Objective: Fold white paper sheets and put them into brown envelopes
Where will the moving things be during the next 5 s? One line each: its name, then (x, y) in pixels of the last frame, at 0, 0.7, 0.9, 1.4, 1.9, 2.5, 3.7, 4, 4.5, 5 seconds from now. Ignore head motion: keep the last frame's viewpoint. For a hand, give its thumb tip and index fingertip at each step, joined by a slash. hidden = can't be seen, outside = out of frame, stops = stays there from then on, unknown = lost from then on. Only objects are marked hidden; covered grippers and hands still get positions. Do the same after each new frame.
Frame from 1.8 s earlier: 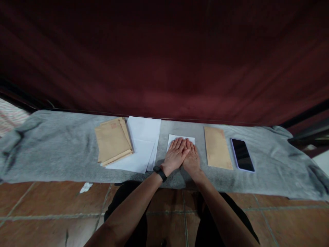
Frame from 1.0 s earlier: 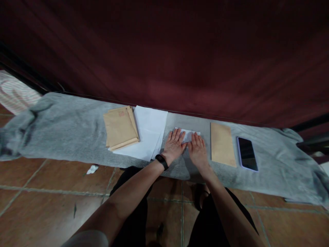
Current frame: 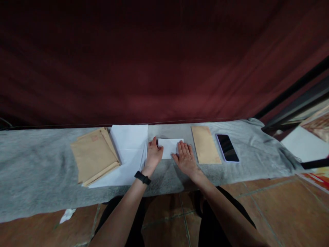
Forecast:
folded white paper sheet: (171, 148) (178, 142) (174, 146) (173, 149) stops
left hand: (161, 147)/(157, 137) (168, 145)/(162, 136) (165, 147)/(162, 134) (167, 148)/(169, 138) (181, 164)/(181, 152) (178, 165)/(178, 152) (177, 164)/(176, 152) (176, 163)/(176, 151) (172, 159)/(171, 147) (167, 154)/(163, 144)
right hand: (173, 155)/(179, 144) (182, 143)/(178, 141) (183, 145)/(184, 144) (180, 156)/(182, 156) (186, 153)/(186, 148) (177, 160)/(178, 149) (177, 157)/(176, 148) stops

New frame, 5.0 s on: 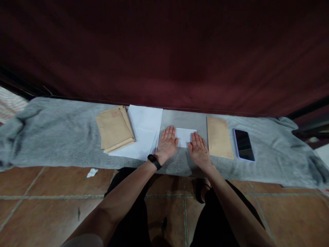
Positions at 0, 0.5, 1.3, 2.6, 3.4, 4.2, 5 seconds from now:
folded white paper sheet: (184, 138) (184, 137) (183, 136) (184, 136) (184, 136) (185, 138) (196, 129)
left hand: (178, 139)/(175, 129) (187, 148)/(188, 137) (186, 148)/(188, 137) (186, 149)/(187, 140) (185, 149)/(187, 140) (178, 140)/(177, 130) (188, 135)/(190, 129)

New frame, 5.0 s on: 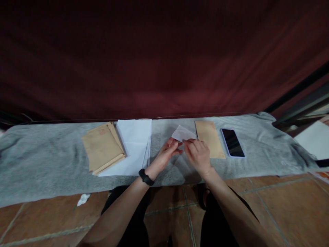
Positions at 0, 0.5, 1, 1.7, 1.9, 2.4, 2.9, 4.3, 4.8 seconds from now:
folded white paper sheet: (184, 136) (175, 147) stops
left hand: (177, 143)/(179, 136) (167, 144)/(169, 140) (166, 145)/(169, 135) (174, 152)/(177, 142) (176, 151)/(175, 142) (175, 151)/(174, 141) (175, 152)/(177, 142) (174, 152)/(171, 140) (173, 151)/(171, 140)
right hand: (186, 147)/(183, 144) (180, 148)/(177, 143) (175, 152)/(177, 142) (178, 153)/(178, 143) (179, 153)/(179, 142) (183, 153)/(183, 143) (176, 150)/(176, 141) (180, 151)/(182, 141) (187, 146)/(189, 142)

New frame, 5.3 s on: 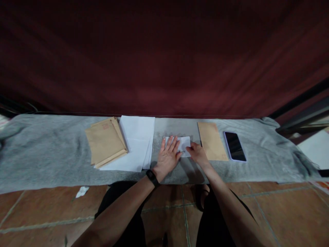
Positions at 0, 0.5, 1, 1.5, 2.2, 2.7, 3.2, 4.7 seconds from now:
left hand: (182, 153)/(181, 142) (174, 149)/(172, 139) (169, 138)/(168, 134) (166, 150)/(173, 151) (171, 157)/(176, 148) (172, 158)/(174, 148) (179, 154)/(179, 143) (176, 154)/(173, 142)
right hand: (188, 148)/(187, 150) (187, 148)/(188, 152) (190, 142)/(193, 146) (194, 152)/(184, 143) (174, 154)/(175, 143) (181, 152)/(184, 142) stops

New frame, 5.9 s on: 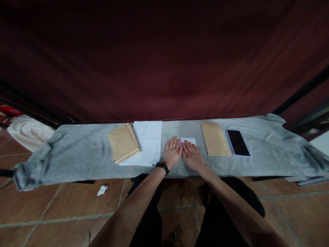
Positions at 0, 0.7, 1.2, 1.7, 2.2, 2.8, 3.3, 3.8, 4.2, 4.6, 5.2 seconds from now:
folded white paper sheet: (184, 145) (185, 145) (183, 145) (182, 146) (183, 145) (182, 146) (182, 146) (182, 146) (181, 142) (183, 137) (183, 144)
left hand: (180, 148)/(180, 140) (181, 149)/(180, 140) (181, 149)/(180, 140) (180, 149)/(177, 139) (179, 148)/(174, 139) (179, 148)/(176, 139) (177, 143)/(176, 137) (173, 139)/(174, 140) (169, 136)/(170, 134) (172, 137)/(170, 142) (177, 148)/(174, 147)
right hand: (184, 152)/(182, 145) (188, 149)/(190, 140) (185, 149)/(185, 141) (186, 149)/(186, 140) (188, 148)/(190, 139) (185, 150)/(185, 141) (185, 150)/(186, 141) (185, 151)/(185, 141) (192, 148)/(185, 139) (192, 138)/(192, 141) (194, 141)/(194, 138)

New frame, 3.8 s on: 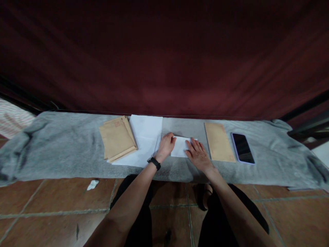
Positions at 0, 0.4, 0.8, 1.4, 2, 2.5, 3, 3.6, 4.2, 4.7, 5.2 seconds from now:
folded white paper sheet: (184, 147) (183, 143) (186, 137) (185, 145) (184, 146) (184, 145) (186, 146) (186, 146) (186, 138) (184, 146) (185, 146)
left hand: (174, 139)/(175, 140) (170, 135)/(171, 133) (174, 136)/(171, 142) (177, 149)/(175, 148) (173, 144)/(171, 142) (184, 149)/(179, 138) (182, 148)/(176, 137) (182, 149)/(177, 137) (173, 137)/(176, 136) (174, 151)/(181, 150) (179, 157)/(182, 150)
right hand: (186, 153)/(187, 142) (194, 150)/(188, 140) (196, 140)/(196, 143) (196, 143)/(196, 139) (182, 150)/(184, 140) (186, 150)/(186, 140) (193, 147)/(196, 139) (195, 144)/(195, 142) (196, 139)/(197, 138) (196, 153)/(186, 144) (193, 155)/(185, 147)

